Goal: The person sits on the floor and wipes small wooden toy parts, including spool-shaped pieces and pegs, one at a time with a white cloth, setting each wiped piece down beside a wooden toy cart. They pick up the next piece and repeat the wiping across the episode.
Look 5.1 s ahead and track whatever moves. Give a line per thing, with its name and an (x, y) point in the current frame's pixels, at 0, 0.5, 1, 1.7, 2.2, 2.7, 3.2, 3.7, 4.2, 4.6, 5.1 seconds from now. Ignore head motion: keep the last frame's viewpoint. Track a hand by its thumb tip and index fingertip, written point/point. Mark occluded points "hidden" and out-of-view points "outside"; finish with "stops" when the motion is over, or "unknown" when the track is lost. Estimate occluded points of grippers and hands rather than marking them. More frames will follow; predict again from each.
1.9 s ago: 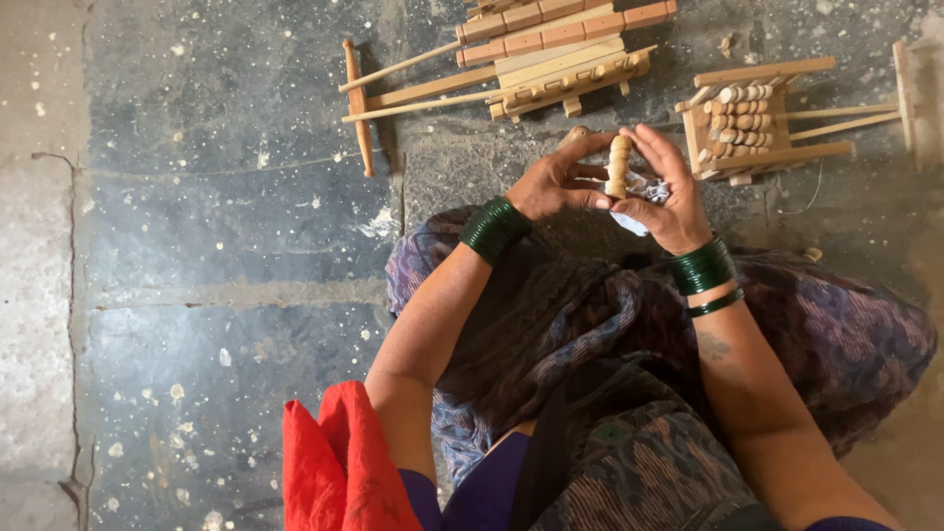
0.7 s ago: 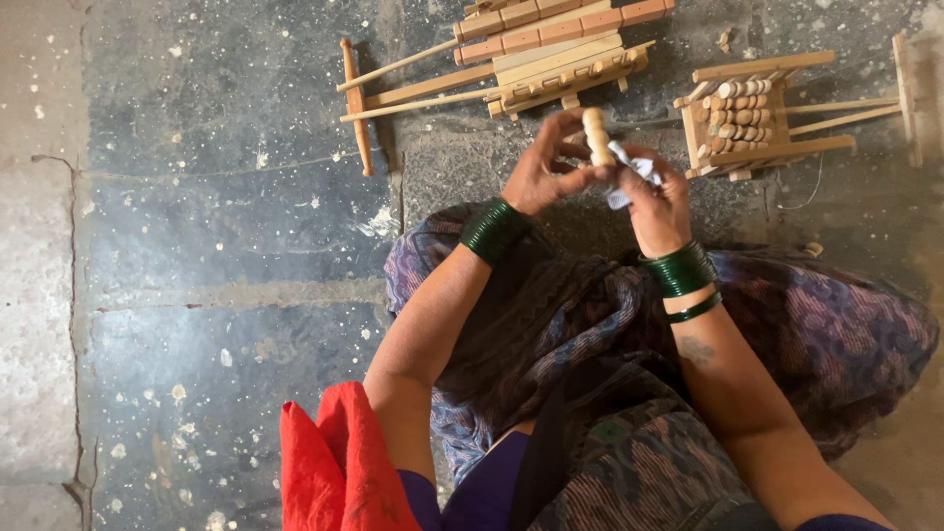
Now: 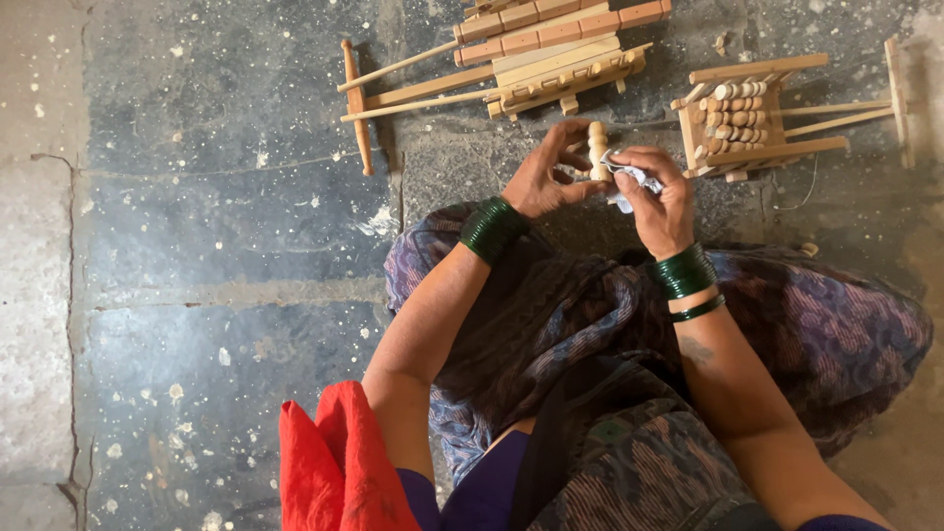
turned wooden peg: (599, 152) (619, 165) (616, 157) (605, 152) (604, 152) (597, 156) (608, 183) (594, 163) (591, 159) (602, 171) (590, 150)
left hand: (600, 194)/(593, 122) (611, 214)/(616, 130) (611, 215)/(611, 126) (607, 199)/(597, 116) (611, 203)/(595, 117) (605, 205)/(596, 114) (607, 223)/(611, 139) (604, 207)/(593, 126) (603, 201)/(586, 123) (608, 217)/(605, 131) (599, 193)/(579, 115)
right hand: (622, 174)/(622, 161) (648, 159)/(627, 146) (608, 178)/(623, 160) (628, 176)/(628, 168) (630, 173)/(627, 164) (604, 187)/(617, 174) (617, 165)/(620, 158) (610, 176)/(608, 164) (606, 179)/(608, 166) (624, 174)/(617, 148) (605, 185)/(606, 150)

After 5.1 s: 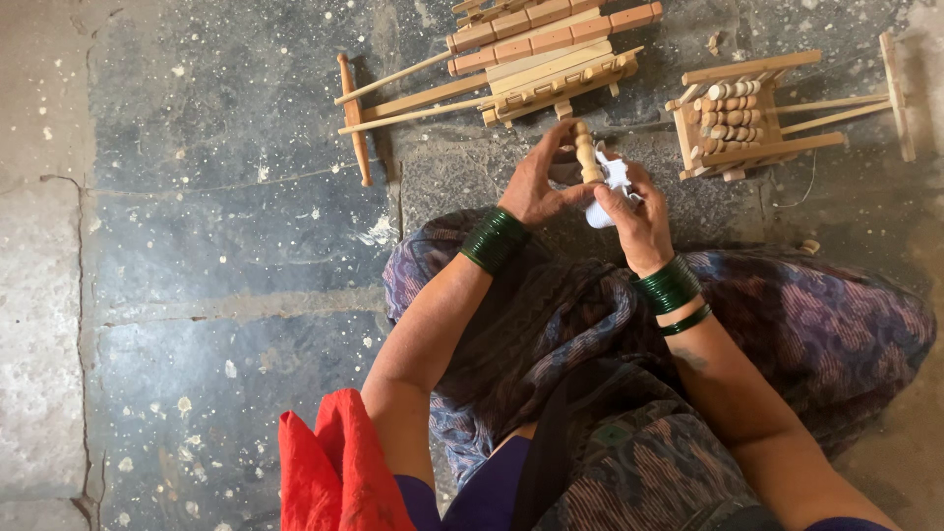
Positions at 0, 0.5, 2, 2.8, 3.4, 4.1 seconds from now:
white cloth: (612, 186) (612, 191) (628, 184) (623, 179) (653, 161) (623, 202)
turned wooden peg: (587, 153) (592, 162) (590, 159) (599, 158) (606, 150) (597, 197)
left hand: (597, 195)/(575, 119) (598, 211)/(589, 124) (576, 158)/(591, 150) (567, 143)/(583, 151) (566, 146)/(562, 123) (554, 158)/(554, 134)
right hand: (601, 188)/(603, 153) (596, 194)/(602, 154) (612, 174)/(615, 147) (606, 163)/(613, 147) (625, 155)/(630, 143) (616, 181)/(622, 175)

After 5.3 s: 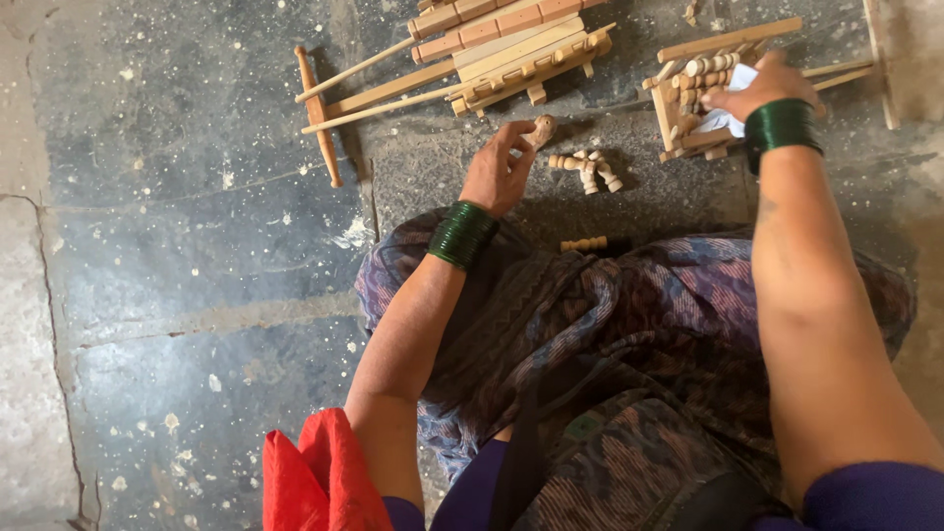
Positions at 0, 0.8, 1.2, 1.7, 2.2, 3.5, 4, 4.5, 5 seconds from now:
white cloth: (729, 103) (594, 184) (598, 204) (593, 198) (588, 191) (563, 155) (569, 155) (547, 202) (550, 204)
turned wooden peg: (584, 243) (584, 243) (584, 243) (590, 237) (563, 185) (520, 230) stops
turned wooden peg: (711, 100) (567, 165) (549, 135) (552, 137) (547, 131) (542, 151) (542, 152) (533, 139) (540, 140)
left hand: (530, 154)/(529, 127) (572, 183)/(575, 155) (564, 154)/(561, 136) (564, 156)/(557, 130) (559, 147)/(551, 123) (538, 124)/(555, 116) (538, 124)/(557, 119) (523, 115)/(545, 110) (529, 121)/(553, 117)
right hand: (694, 98)/(762, 60) (582, 168)/(574, 145) (592, 221)/(598, 201) (591, 235)/(592, 218) (574, 194)/(590, 171) (549, 135)/(554, 129) (554, 135)/(558, 133) (534, 183)/(538, 179) (537, 178)/(540, 173)

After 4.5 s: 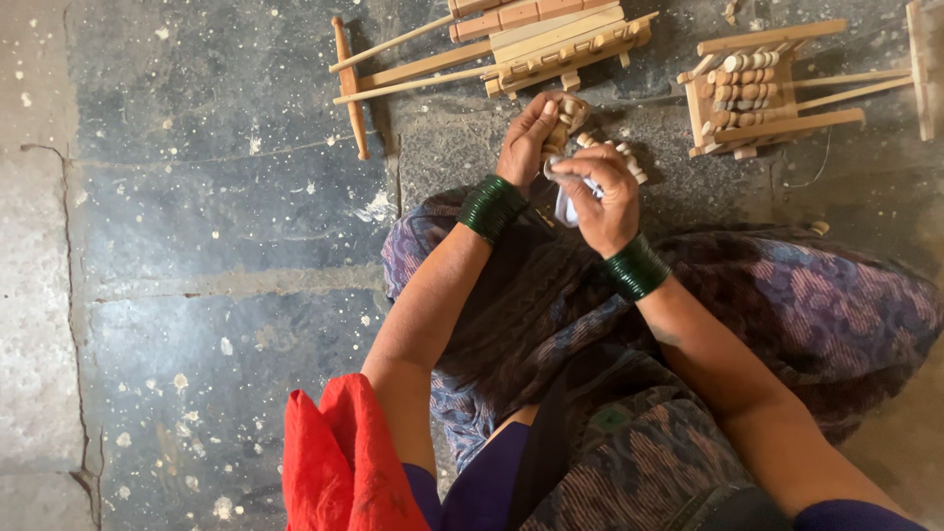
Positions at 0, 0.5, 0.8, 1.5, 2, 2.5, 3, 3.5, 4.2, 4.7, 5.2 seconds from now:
white cloth: (571, 192) (574, 194) (602, 154) (591, 173) (604, 152) (572, 179) (559, 186) (570, 183) (554, 195) (586, 180) (586, 164)
turned wooden peg: (561, 130) (568, 130) (569, 152) (571, 143) (569, 134) (544, 142) (543, 138) (547, 136) (543, 141) (554, 146) (551, 152)
left hand: (552, 104)/(575, 100) (559, 111)/(583, 108) (569, 113)/(594, 115) (566, 113)/(588, 108) (558, 111)/(579, 113) (546, 100)/(561, 112) (542, 101)/(552, 110) (546, 99)/(558, 109) (546, 100)/(556, 113) (554, 100)/(563, 117) (557, 105)/(562, 121)
right hand: (560, 172)/(564, 168) (564, 167)/(567, 162) (600, 132)/(601, 129) (590, 149)/(593, 148) (595, 137)/(606, 125) (569, 170)/(573, 163) (555, 175)/(551, 169) (556, 169)/(554, 166) (555, 187)/(551, 183) (578, 157)/(583, 152) (585, 133)/(580, 127)

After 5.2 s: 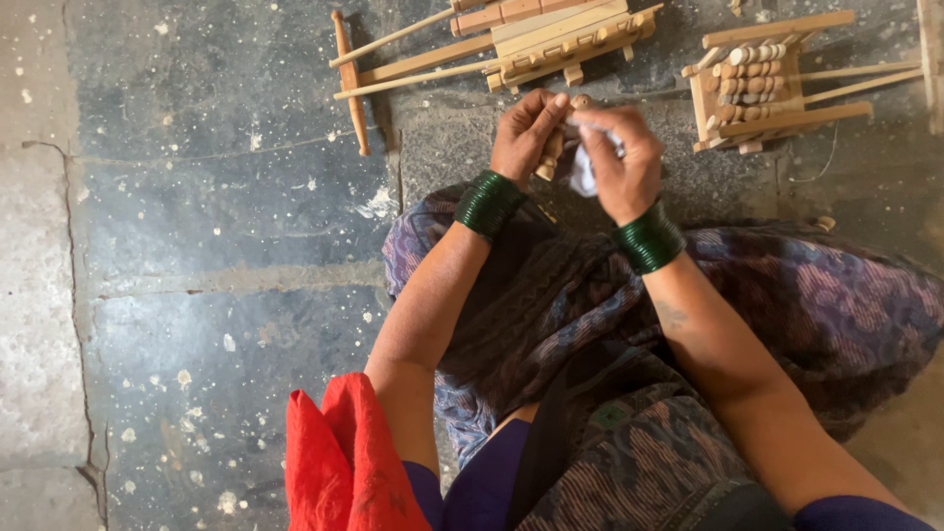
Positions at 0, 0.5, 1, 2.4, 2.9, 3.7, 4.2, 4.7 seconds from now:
white cloth: (588, 159) (597, 162) (597, 171) (602, 177) (603, 183) (611, 190) (613, 183) (634, 175)
turned wooden peg: (553, 148) (560, 148) (556, 148) (574, 149) (588, 158) (600, 154) (607, 154) (609, 148)
left hand: (560, 99)/(565, 115) (564, 103)/(569, 120) (561, 98)/(577, 109) (572, 114)/(589, 108) (577, 117)/(583, 142) (603, 152)/(602, 148) (602, 166)/(604, 142) (599, 160)/(608, 139)
right hand: (588, 128)/(583, 122) (594, 134)/(592, 126) (592, 141)/(593, 136) (591, 152)/(599, 139) (582, 163)/(597, 140) (619, 143)/(611, 148) (628, 138)/(613, 132) (633, 132)/(644, 132)

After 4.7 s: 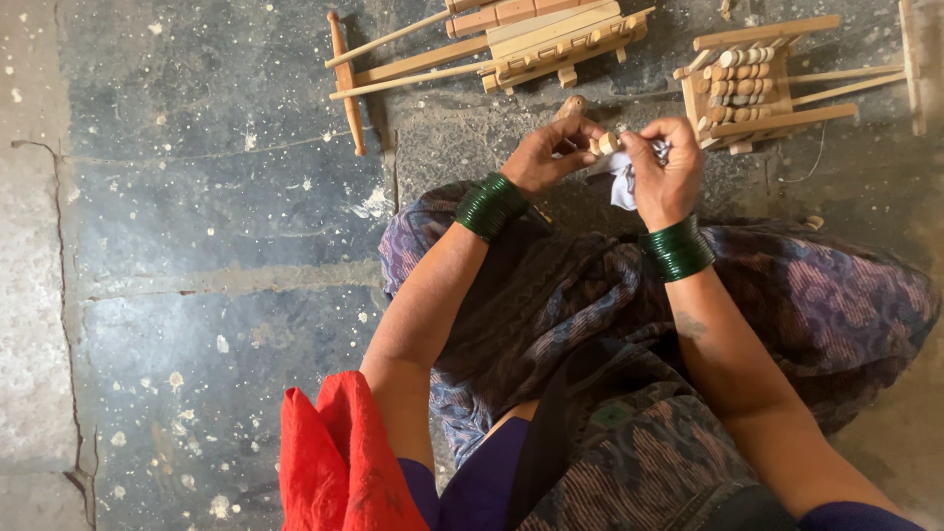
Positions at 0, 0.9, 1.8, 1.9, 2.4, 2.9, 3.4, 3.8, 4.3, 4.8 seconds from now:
white cloth: (627, 176) (618, 176) (589, 204) (596, 186) (610, 181) (715, 115) (723, 110) (713, 113) (613, 169) (616, 182)
turned wooden peg: (605, 143) (597, 140) (582, 130) (589, 126) (597, 163) (560, 209) stops
turned wooden peg: hidden hidden hidden hidden hidden hidden (709, 102) (695, 94) (607, 127) (604, 139)
left hand: (593, 161)/(601, 140) (587, 154)/(597, 132) (572, 128)/(570, 115) (569, 129)/(564, 114) (559, 133)/(555, 103) (551, 142)/(550, 116) (546, 149)/(548, 128) (573, 155)/(574, 125) (594, 166)/(602, 100) (596, 168)/(603, 108)
right hand: (626, 134)/(637, 133) (612, 148)/(614, 140) (585, 160)/(592, 137) (598, 155)/(604, 135) (588, 175)/(599, 153) (708, 70)/(727, 68) (690, 98)/(769, 51) (690, 96)/(737, 65) (606, 158)/(611, 115) (611, 174)/(609, 132)

